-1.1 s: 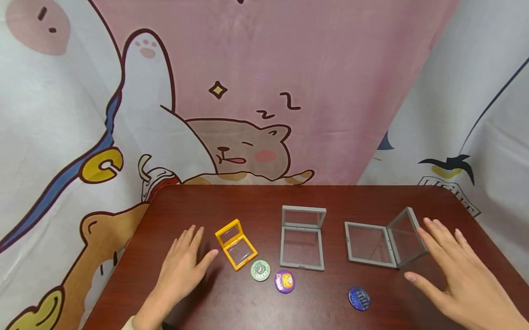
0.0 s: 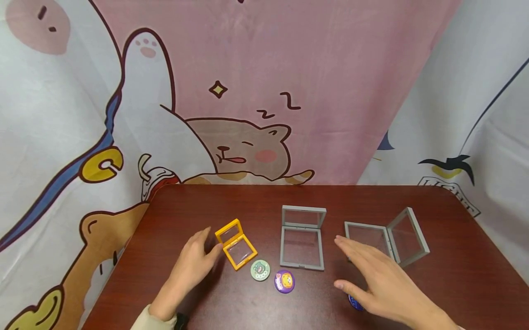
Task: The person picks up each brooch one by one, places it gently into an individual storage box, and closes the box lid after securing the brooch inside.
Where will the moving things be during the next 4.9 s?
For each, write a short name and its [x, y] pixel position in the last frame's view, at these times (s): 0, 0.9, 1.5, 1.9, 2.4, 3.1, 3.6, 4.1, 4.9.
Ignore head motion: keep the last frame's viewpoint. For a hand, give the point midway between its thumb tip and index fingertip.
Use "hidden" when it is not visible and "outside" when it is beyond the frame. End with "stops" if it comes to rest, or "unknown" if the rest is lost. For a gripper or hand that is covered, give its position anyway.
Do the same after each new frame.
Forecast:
pale green round brooch: [260, 270] [260, 270] [260, 270] [260, 270] [259, 270] [259, 267] [245, 249] [237, 253] [236, 257]
left hand: [221, 236] [228, 248] stops
right hand: [340, 262] [295, 265] [275, 270] [267, 274] [265, 278] [264, 272] [248, 253] [240, 255] [241, 261]

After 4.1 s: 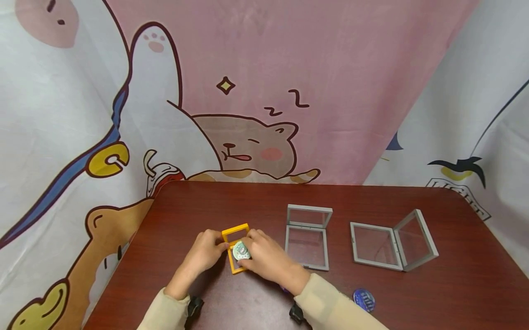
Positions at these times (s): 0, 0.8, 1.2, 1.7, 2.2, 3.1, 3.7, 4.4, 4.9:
left hand: [232, 248] [234, 247] [234, 246] [234, 245] [233, 238] [235, 250] [238, 261] [241, 268] [241, 269]
right hand: [245, 253] [245, 259] [247, 254] [255, 227] [252, 227] [253, 240] [255, 249] [257, 258] [257, 259]

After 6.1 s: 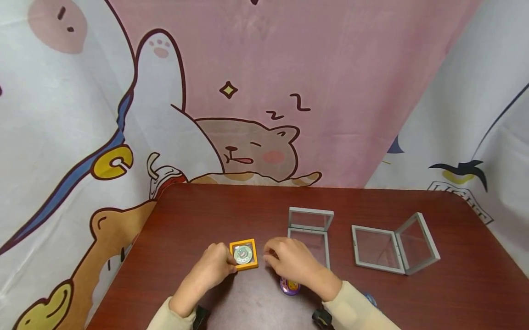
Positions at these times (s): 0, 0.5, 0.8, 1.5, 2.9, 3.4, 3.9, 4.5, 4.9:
purple and yellow round brooch: [290, 285] [287, 282] [288, 283] [288, 286] [318, 250] [319, 244] [314, 241] [310, 243] [308, 245]
left hand: [243, 270] [242, 270] [243, 270] [242, 270] [281, 239] [291, 253] [291, 258] stops
right hand: [270, 256] [283, 274] [288, 284] [295, 292] [321, 252] [324, 245] [319, 242] [315, 244] [314, 248]

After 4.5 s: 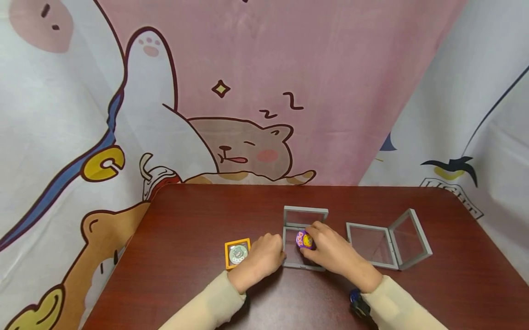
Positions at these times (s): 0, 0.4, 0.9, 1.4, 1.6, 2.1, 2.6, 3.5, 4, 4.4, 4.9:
gray hinged box with clear panes: [304, 239] [304, 241] [304, 242] [304, 242] [304, 242] [305, 242] [304, 243] [304, 249] stops
right hand: [310, 242] [309, 246] [310, 249] [310, 246] [312, 242] [326, 215] [328, 215] [330, 238] [327, 251] [326, 259] [327, 264]

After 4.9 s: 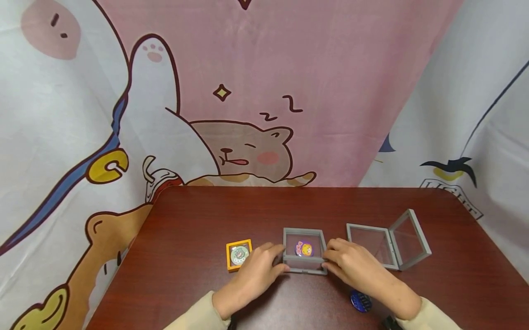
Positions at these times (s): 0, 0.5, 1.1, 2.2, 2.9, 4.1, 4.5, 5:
gray hinged box with clear panes: [304, 250] [305, 251] [306, 252] [307, 253] [308, 251] [325, 256] stops
left hand: [293, 258] [295, 263] [294, 272] [292, 274] [292, 274] [294, 275] [293, 266] [322, 241]
right hand: [327, 264] [330, 270] [331, 274] [331, 277] [333, 276] [361, 299] [364, 305] [364, 308]

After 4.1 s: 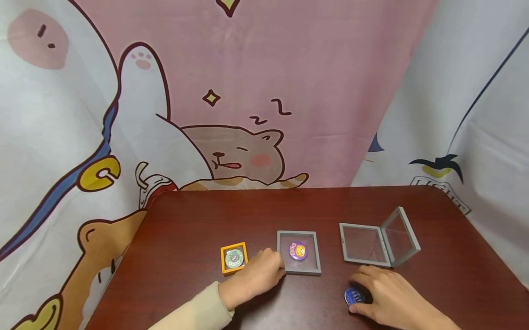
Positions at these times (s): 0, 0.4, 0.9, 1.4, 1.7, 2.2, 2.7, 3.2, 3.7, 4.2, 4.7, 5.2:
blue round brooch: [355, 297] [354, 298] [354, 298] [355, 298] [354, 299] [354, 298] [359, 295] [368, 285] [379, 268] [386, 256] [385, 251] [381, 254]
gray hinged box with clear panes: [380, 240] [380, 240] [380, 240] [380, 240] [380, 240] [380, 240] [381, 239] [380, 239] [378, 239] [377, 242] [377, 247] [378, 251]
left hand: [288, 276] [286, 267] [314, 241] [336, 225] [344, 216] [353, 218] [354, 223] [348, 227] [344, 232] [343, 243] [346, 254] [347, 260]
right hand: [354, 297] [357, 303] [357, 306] [358, 305] [360, 305] [359, 304] [363, 299] [371, 287] [382, 270] [390, 261] [391, 255] [384, 258]

